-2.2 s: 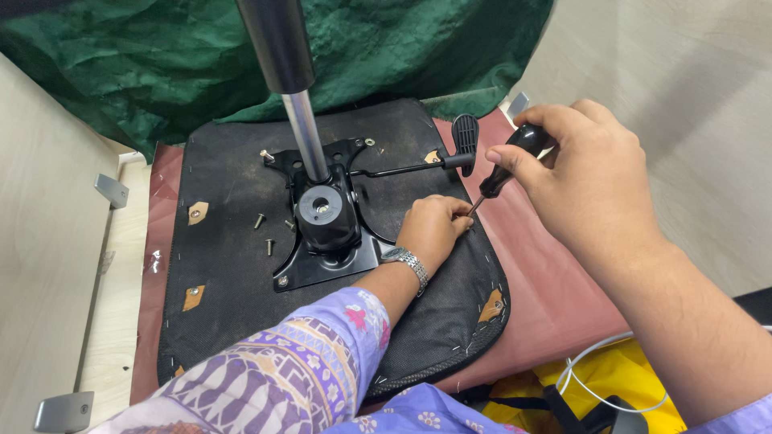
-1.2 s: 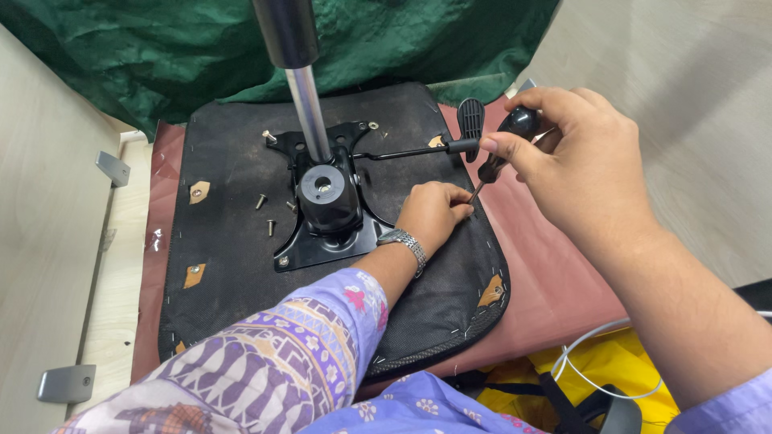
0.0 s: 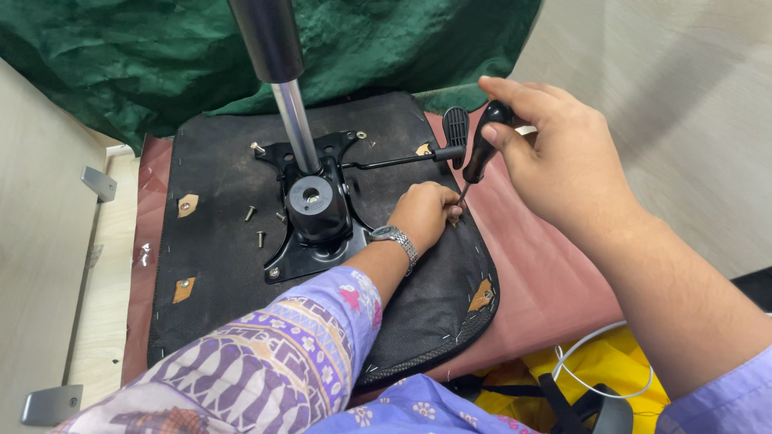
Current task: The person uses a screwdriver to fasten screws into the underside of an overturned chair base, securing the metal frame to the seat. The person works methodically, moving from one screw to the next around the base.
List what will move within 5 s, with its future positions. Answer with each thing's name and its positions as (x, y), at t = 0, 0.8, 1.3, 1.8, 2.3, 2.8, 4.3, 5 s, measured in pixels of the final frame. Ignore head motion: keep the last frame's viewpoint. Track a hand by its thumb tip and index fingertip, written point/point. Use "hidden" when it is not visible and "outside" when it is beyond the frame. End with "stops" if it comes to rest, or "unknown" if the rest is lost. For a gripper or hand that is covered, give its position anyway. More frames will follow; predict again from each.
right hand: (487, 132)/(485, 85) (507, 115)/(505, 80) (505, 130)/(499, 92) (519, 135)/(502, 96) (485, 136)/(523, 112) (494, 130)/(502, 94) (477, 137)/(490, 114) (479, 146)/(485, 120)

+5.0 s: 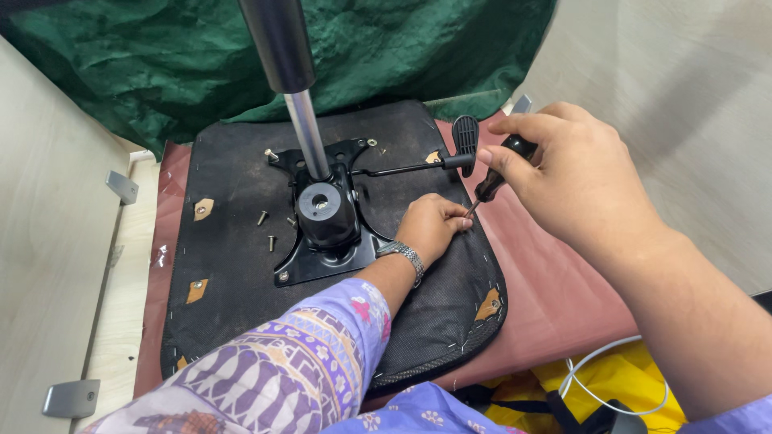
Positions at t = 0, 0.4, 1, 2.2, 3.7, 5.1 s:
right hand: (489, 157)/(495, 131) (491, 156)/(495, 133) (474, 159)/(507, 131) (519, 185)/(505, 138) (510, 168)/(502, 129) (495, 174)/(493, 144)

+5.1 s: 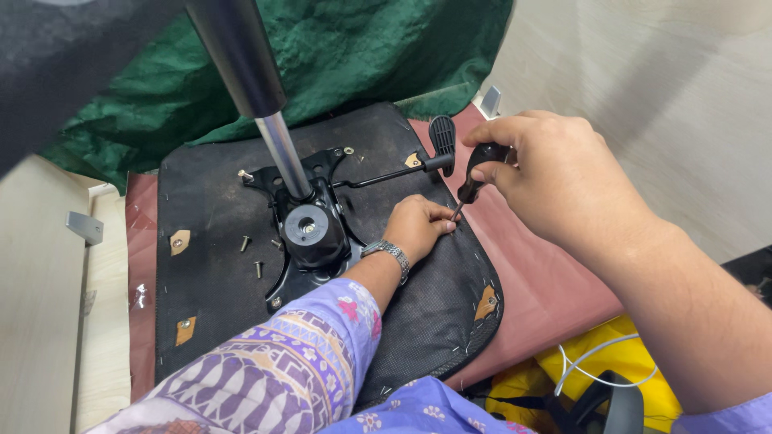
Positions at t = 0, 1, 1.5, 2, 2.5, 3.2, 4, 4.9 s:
right hand: (478, 174)/(474, 145) (473, 175)/(488, 143) (481, 167)/(493, 147) (495, 164)/(482, 141) (487, 165)/(488, 121) (471, 165)/(484, 145) (489, 196)/(465, 166) (472, 178)/(497, 158)

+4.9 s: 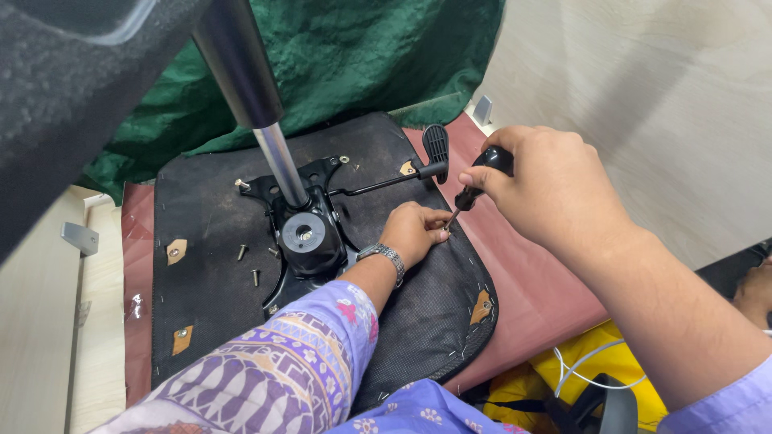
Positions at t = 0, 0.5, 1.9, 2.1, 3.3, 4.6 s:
right hand: (468, 180)/(492, 160) (471, 179)/(467, 147) (472, 176)/(511, 160) (489, 170)/(482, 134) (464, 163)/(486, 144) (470, 168)/(493, 150)

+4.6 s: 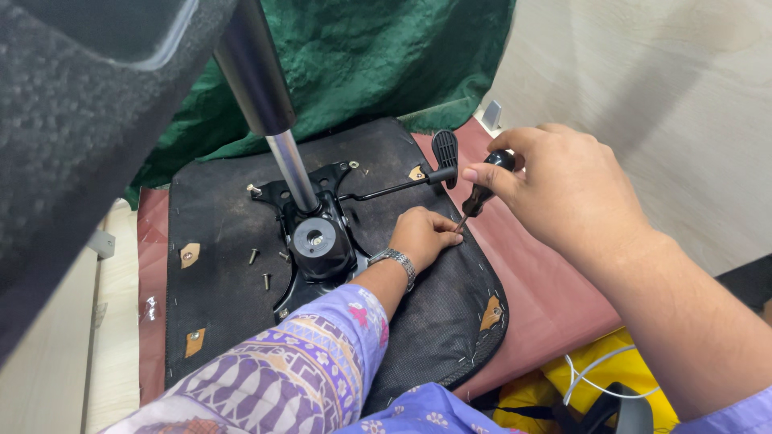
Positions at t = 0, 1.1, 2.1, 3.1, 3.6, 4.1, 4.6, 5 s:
right hand: (476, 177)/(499, 159) (480, 179)/(488, 156) (493, 177)/(493, 142) (508, 198)/(488, 170) (483, 176)/(501, 146) (484, 169)/(504, 148) (501, 169)/(495, 149) (501, 181)/(489, 138)

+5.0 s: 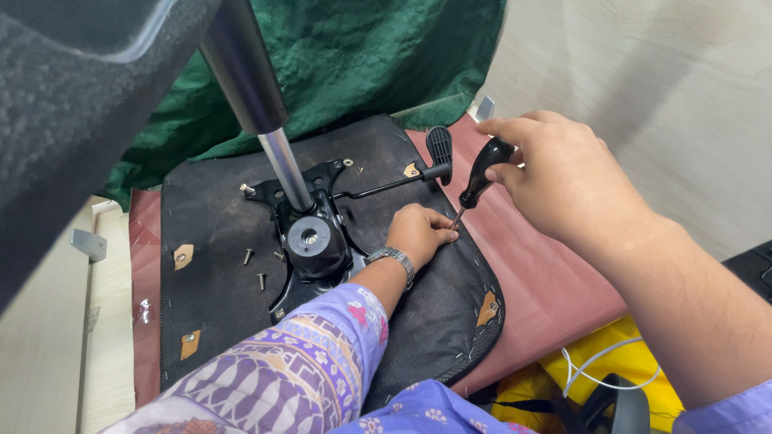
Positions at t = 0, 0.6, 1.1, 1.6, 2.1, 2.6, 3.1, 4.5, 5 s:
left hand: (456, 235)/(454, 227) (457, 236)/(455, 225) (456, 235)/(452, 226) (457, 234)/(453, 225) (455, 234)/(454, 223) (458, 235)/(454, 220) (457, 232)/(454, 224) (457, 232)/(457, 223) (453, 236)/(451, 208)
right hand: (497, 175)/(484, 132) (468, 176)/(502, 152) (495, 165)/(485, 143) (483, 170)/(491, 147) (478, 168)/(512, 156) (492, 168)/(480, 154) (477, 174)/(484, 151) (467, 175)/(489, 150) (493, 166)/(493, 137)

